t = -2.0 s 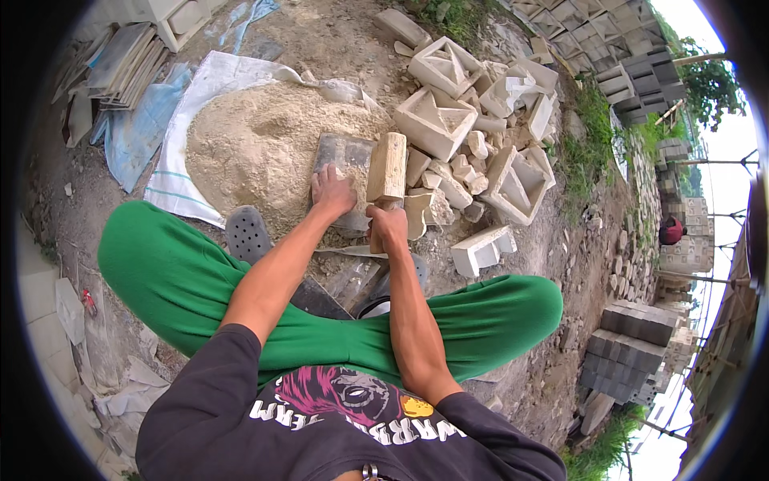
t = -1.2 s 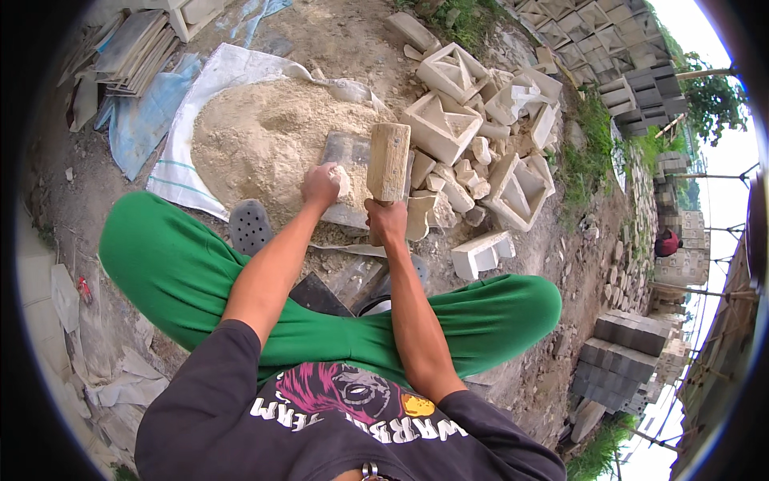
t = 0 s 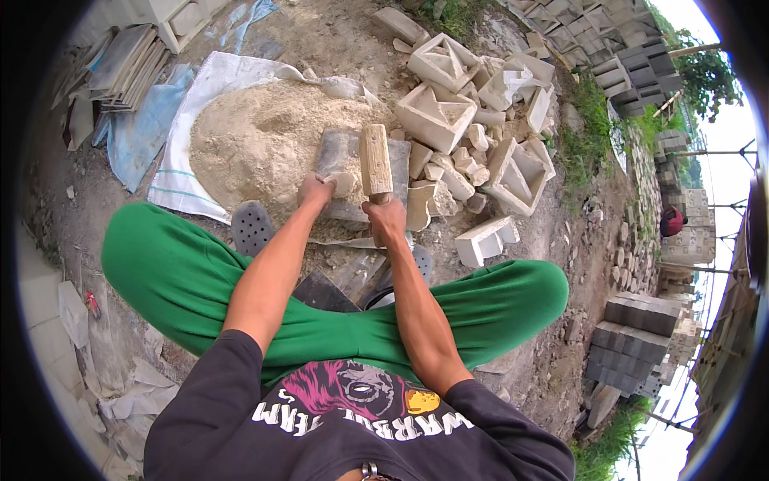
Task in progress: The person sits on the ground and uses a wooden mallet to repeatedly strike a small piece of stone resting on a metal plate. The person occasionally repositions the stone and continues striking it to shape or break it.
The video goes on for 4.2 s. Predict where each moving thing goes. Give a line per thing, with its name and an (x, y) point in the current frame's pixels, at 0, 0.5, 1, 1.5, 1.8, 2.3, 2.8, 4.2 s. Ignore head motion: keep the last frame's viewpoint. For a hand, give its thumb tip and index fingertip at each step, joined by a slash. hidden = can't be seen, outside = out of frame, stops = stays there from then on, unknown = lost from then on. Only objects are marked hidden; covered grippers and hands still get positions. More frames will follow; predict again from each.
wooden mallet: (376, 164) (371, 170) (363, 173) (359, 171) (389, 147) (384, 150) (376, 152) (358, 165)
right hand: (367, 204)/(373, 210) (363, 209)/(368, 215) (356, 211)/(362, 213) (356, 213)/(363, 211) (366, 186)/(375, 188) (362, 193)/(369, 198) (359, 196)/(365, 201) (354, 207)/(361, 210)

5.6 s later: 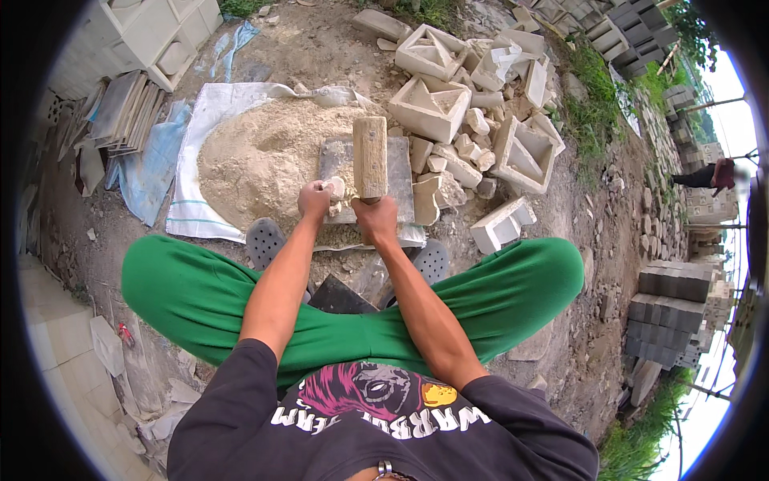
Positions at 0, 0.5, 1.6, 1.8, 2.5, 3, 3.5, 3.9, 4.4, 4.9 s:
wooden mallet: (370, 161) (367, 144) (366, 153) (356, 181) (358, 170) (406, 127) (372, 177) (386, 160) (395, 158) (386, 152)
left hand: (333, 186)/(325, 185) (330, 183)/(320, 184) (327, 188)/(317, 199) (348, 202)/(333, 204) (344, 208)/(328, 204) (348, 186)/(339, 174) (341, 188)/(332, 176) (344, 189)/(334, 176) (360, 215)/(355, 209) (365, 194)/(361, 194)
right hand: (356, 202)/(363, 201) (354, 189)/(364, 191) (358, 198)/(366, 200) (359, 218)/(369, 219) (362, 214)/(370, 215) (395, 179)/(402, 179) (369, 216)/(377, 216) (373, 201)/(379, 204) (380, 199)/(385, 205) (381, 198)/(387, 198)

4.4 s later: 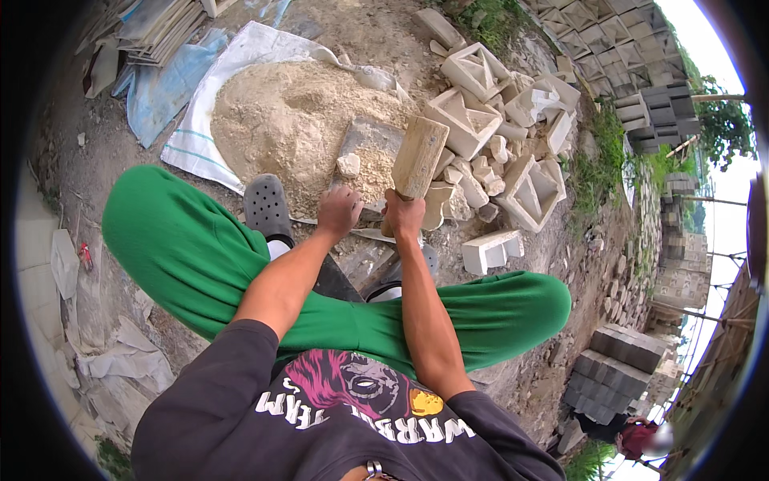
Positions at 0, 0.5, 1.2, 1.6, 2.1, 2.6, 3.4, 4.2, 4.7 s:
wooden mallet: (418, 160) (413, 152) (392, 161) (386, 171) (366, 171) (388, 158) (395, 164) (394, 141) (406, 159)
left hand: (364, 204)/(361, 197) (374, 185)/(370, 184) (353, 168)/(343, 155) (353, 168)/(345, 154) (337, 164)/(326, 151) (334, 163)/(325, 149) (339, 163)/(334, 145) (337, 167)/(333, 150) (338, 164)/(331, 151)
right hand: (392, 195)/(394, 202) (395, 194)/(399, 196) (378, 202)/(382, 208) (371, 208)/(378, 213) (359, 209)/(370, 209) (371, 195)/(378, 193) (377, 201)/(380, 210) (375, 185)/(380, 189) (385, 196)/(388, 205)

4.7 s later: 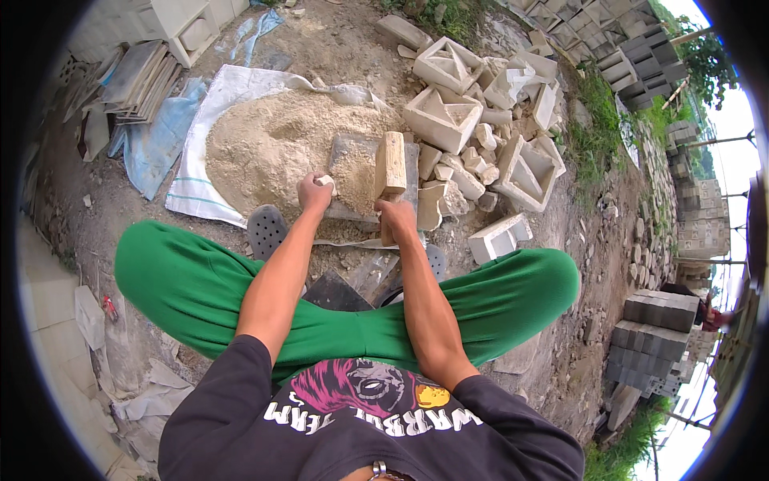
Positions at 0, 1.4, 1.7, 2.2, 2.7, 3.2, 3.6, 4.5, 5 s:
wooden mallet: (390, 167) (376, 159) (361, 181) (363, 184) (402, 171) (384, 155) (387, 142) (384, 168) (369, 174)
small pale stone piece: (326, 183) (331, 184) (333, 187) (334, 191) (346, 185) (349, 184) (347, 186) (348, 183) (341, 184)
left hand: (329, 186)/(321, 176) (331, 179)/(327, 166) (326, 185)/(321, 178) (332, 189)/(325, 181) (345, 186)/(336, 180) (346, 185)/(339, 179) (343, 186)/(338, 180) (341, 182)/(336, 176) (337, 180)/(332, 175)
right hand: (378, 207)/(383, 215) (369, 201)/(372, 206) (361, 219)/(369, 220) (361, 221)/(370, 225) (385, 210)/(388, 216) (368, 195)/(379, 190) (371, 187)/(379, 190) (367, 204)/(372, 209) (359, 207)/(366, 208)

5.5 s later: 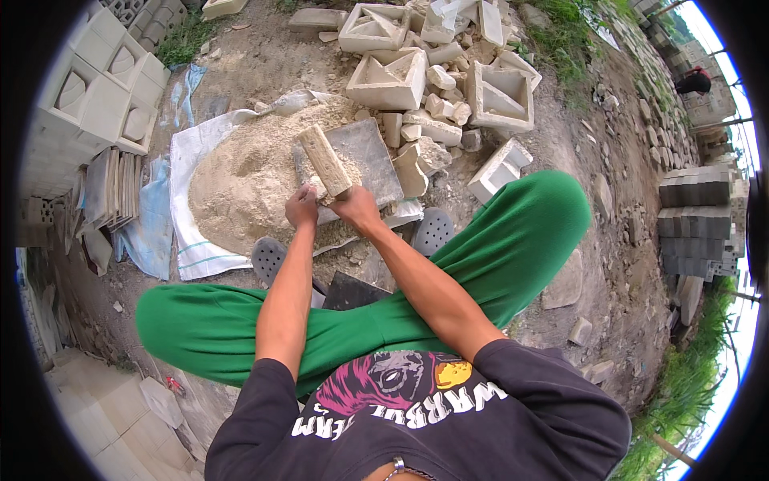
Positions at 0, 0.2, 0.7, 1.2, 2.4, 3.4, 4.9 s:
wooden mallet: (326, 162) (335, 145) (343, 163) (336, 175) (361, 142) (346, 171) (343, 167)
left hand: (314, 186)/(308, 184) (314, 187)/(309, 185) (319, 186)/(312, 183) (320, 184)/(314, 180) (338, 180)/(337, 170) (335, 199)/(329, 199) (334, 204)/(328, 200)
right hand: (334, 199)/(343, 193) (339, 193)/(347, 191) (347, 205)/(358, 203) (347, 213)/(356, 207) (364, 186)/(370, 183) (356, 210)/(366, 211) (357, 206)/(368, 204)

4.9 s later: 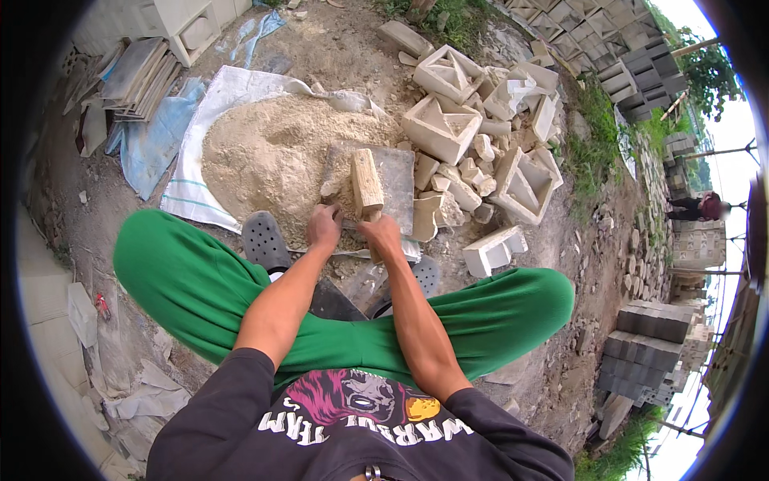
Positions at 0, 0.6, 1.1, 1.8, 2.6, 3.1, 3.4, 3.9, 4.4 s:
wooden mallet: (367, 184) (376, 181) (384, 167) (361, 184) (406, 172) (362, 185) (388, 179) (412, 184) (384, 173)
small pale stone piece: (329, 189) (329, 189) (329, 189) (329, 189) (329, 189) (341, 176) hidden hidden hidden
left hand: (342, 213)/(338, 207) (345, 210)/(342, 207) (349, 183)/(348, 180) (332, 219)/(325, 206) (368, 209)/(364, 188) (333, 184)/(334, 174) (345, 183)/(343, 182) (361, 192)/(362, 189) (335, 188)/(332, 177)
right hand: (363, 225)/(373, 227) (369, 224)/(378, 228) (370, 211)/(374, 213) (354, 225)/(364, 226) (389, 213)/(392, 217) (356, 227)/(364, 226) (369, 220)/(378, 221) (394, 219)/(401, 220) (372, 213)/(378, 216)

